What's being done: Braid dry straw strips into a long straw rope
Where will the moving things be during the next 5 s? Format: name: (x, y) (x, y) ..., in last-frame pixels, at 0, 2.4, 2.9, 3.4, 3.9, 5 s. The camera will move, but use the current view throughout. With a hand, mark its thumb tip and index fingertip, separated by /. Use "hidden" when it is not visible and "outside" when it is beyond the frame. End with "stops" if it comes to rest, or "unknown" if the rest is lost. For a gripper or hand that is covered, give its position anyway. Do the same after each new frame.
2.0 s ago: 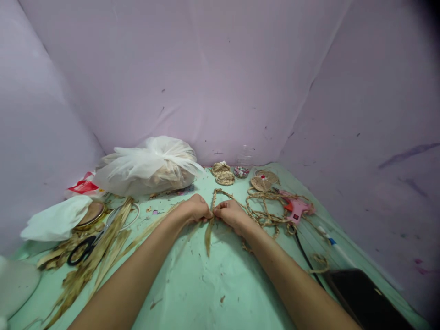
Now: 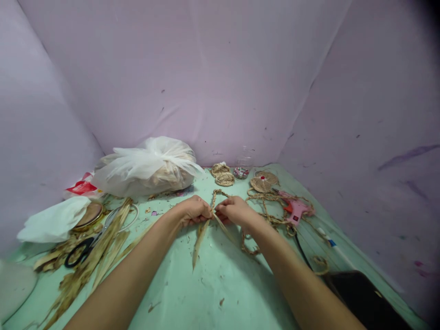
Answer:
long dry straw strip: (131, 247) (206, 269) (246, 261) (250, 256) (252, 261) (231, 279)
right hand: (218, 209)/(218, 214) (213, 218)/(215, 216) (214, 217)/(215, 215) (213, 213)/(216, 215) (214, 214)/(217, 215) (215, 223)/(215, 224)

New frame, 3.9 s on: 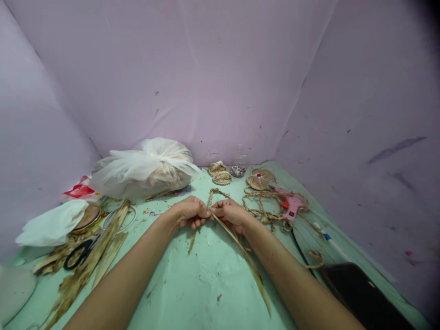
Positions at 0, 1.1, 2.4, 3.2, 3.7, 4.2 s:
long dry straw strip: (247, 257) (227, 275) (232, 281) (228, 271) (225, 265) (223, 265)
right hand: (211, 212)/(213, 214) (212, 221)/(211, 222) (210, 223)/(206, 222) (80, 218)/(102, 212) (213, 212)/(207, 213) (216, 205)/(210, 207)

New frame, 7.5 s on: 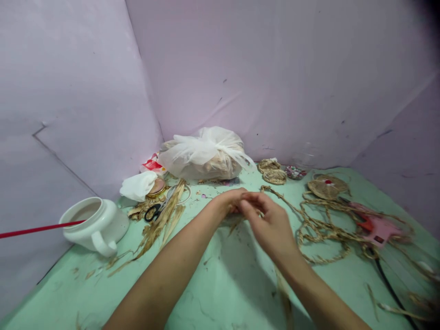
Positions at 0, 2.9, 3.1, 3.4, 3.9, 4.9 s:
long dry straw strip: (283, 291) (285, 258) (284, 260) (287, 268) (289, 273) (293, 274)
dry straw strip: hidden hidden hidden hidden (175, 208) (233, 226)
right hand: (242, 205)/(241, 200) (260, 209)/(264, 216) (260, 209)/(264, 217) (261, 210)/(266, 217) (263, 210)/(267, 216) (265, 208)/(269, 214)

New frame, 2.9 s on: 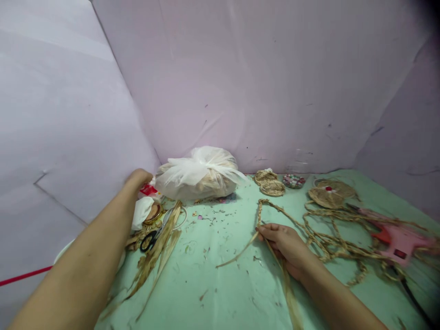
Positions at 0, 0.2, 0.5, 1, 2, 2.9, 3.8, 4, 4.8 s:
long dry straw strip: (288, 289) (287, 291) (291, 301) (295, 308) (299, 309) hidden hidden hidden hidden
dry straw strip: hidden hidden hidden (165, 238) (228, 252) (229, 269) (229, 275) (232, 279) (229, 279)
right hand: (257, 229)/(261, 237) (256, 229)/(261, 238) (257, 230)/(262, 238) (259, 230)/(264, 237) (259, 228)/(265, 235) (262, 238)/(259, 236) (259, 260)/(255, 256) (271, 233)/(271, 240) (261, 236)/(262, 241)

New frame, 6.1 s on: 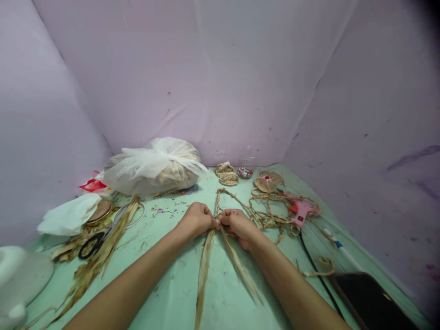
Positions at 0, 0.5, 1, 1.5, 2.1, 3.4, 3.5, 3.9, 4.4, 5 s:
dry straw strip: (239, 267) (240, 254) hidden hidden hidden hidden hidden hidden hidden hidden
left hand: (217, 224)/(214, 222) (217, 224)/(219, 228) (215, 227)/(212, 227) (210, 225)/(210, 225) (212, 227)/(211, 227) (222, 244)/(224, 241) (224, 246)/(225, 243) (215, 222)/(214, 227) (211, 228)/(209, 227) (212, 229)/(205, 227)
right hand: (218, 221)/(219, 222) (218, 219)/(220, 225) (224, 224)/(223, 228) (212, 236)/(211, 235) (214, 226)/(214, 228) (216, 223)/(217, 223) (216, 222)/(218, 223) (215, 222)/(216, 227) (223, 231)/(220, 230) (226, 228)/(228, 235)

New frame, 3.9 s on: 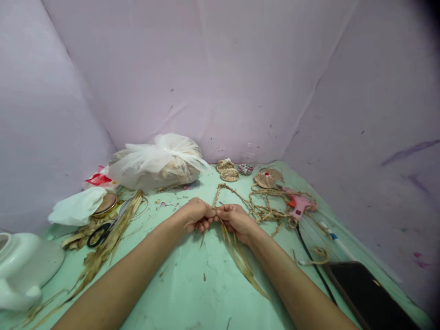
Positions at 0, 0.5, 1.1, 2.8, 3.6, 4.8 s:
dry straw strip: hidden hidden hidden (123, 219) (185, 256) (208, 258)
left hand: (217, 215)/(216, 219) (213, 221)/(210, 219) (213, 220)/(207, 218) (134, 202)/(130, 198) (209, 223)/(208, 223) (213, 218)/(214, 221)
right hand: (216, 214)/(217, 218) (223, 223)/(221, 222) (227, 219)/(228, 226) (214, 219)/(218, 222) (215, 219)/(216, 220) (216, 216)/(216, 219)

